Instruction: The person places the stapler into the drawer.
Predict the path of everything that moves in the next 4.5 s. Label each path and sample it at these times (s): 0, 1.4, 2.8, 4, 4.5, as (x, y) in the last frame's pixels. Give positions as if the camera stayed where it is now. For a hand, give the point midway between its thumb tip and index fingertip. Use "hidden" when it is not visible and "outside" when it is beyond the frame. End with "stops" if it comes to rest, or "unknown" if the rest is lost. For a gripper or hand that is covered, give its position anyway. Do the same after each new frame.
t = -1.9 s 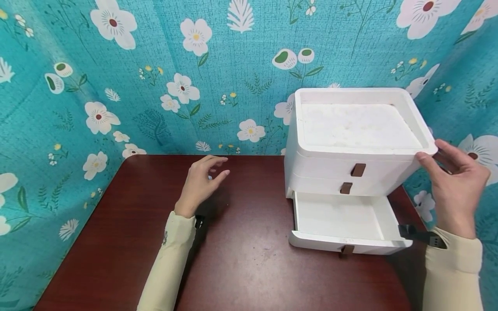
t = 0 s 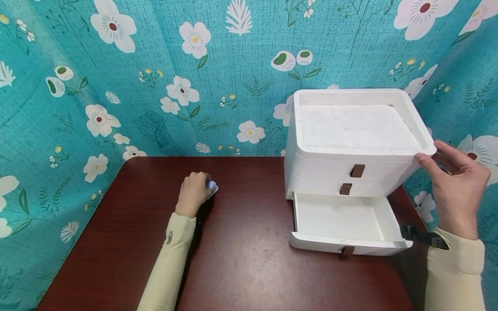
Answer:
small light blue stapler: (212, 187) (261, 189) (339, 206) (362, 224) (361, 226)
left hand: (215, 185) (264, 187) (341, 199) (371, 217) (371, 221)

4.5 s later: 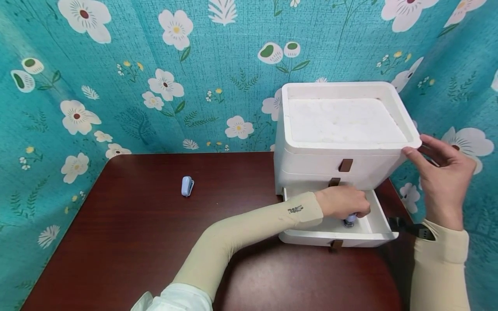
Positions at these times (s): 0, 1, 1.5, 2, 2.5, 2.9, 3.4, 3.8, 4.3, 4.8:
small light blue stapler: (187, 186) (187, 186) (187, 186) (187, 186) (187, 186) (186, 184) (189, 184) (202, 179) (242, 184) (292, 198)
left hand: (360, 215) (352, 212) (302, 196) (246, 182) (204, 174) (192, 179) (193, 182) (207, 176) (248, 182) (298, 195)

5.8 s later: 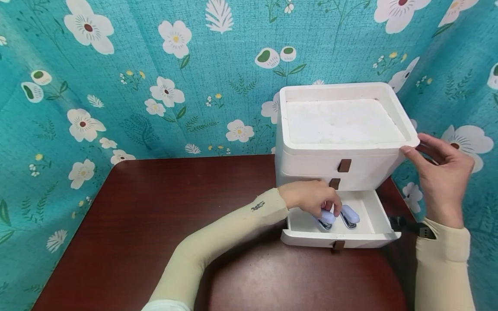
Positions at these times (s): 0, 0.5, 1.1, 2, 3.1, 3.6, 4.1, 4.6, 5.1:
small light blue stapler: (326, 219) (328, 219) (325, 218) (316, 214) stops
white drawer with brown pull tab: (338, 220) (338, 220) (338, 220) (338, 220) (338, 220) (336, 221) (336, 218) (331, 209) (329, 201)
left hand: (332, 215) (333, 215) (331, 213) (327, 205) (287, 229) (291, 236) (290, 232) (289, 216) (288, 201)
right hand: (417, 141) (417, 141) (416, 141) (417, 143) (386, 213) (396, 234) (394, 232) (387, 217) (384, 198)

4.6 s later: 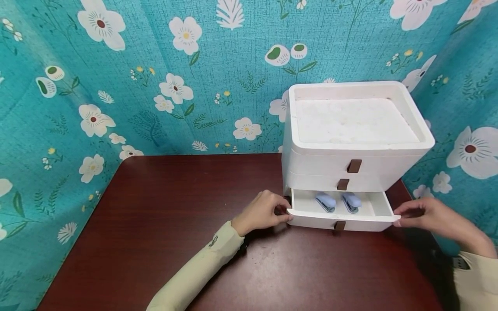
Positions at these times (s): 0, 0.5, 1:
left hand: (296, 215) (295, 201) unknown
right hand: (397, 220) (395, 200) unknown

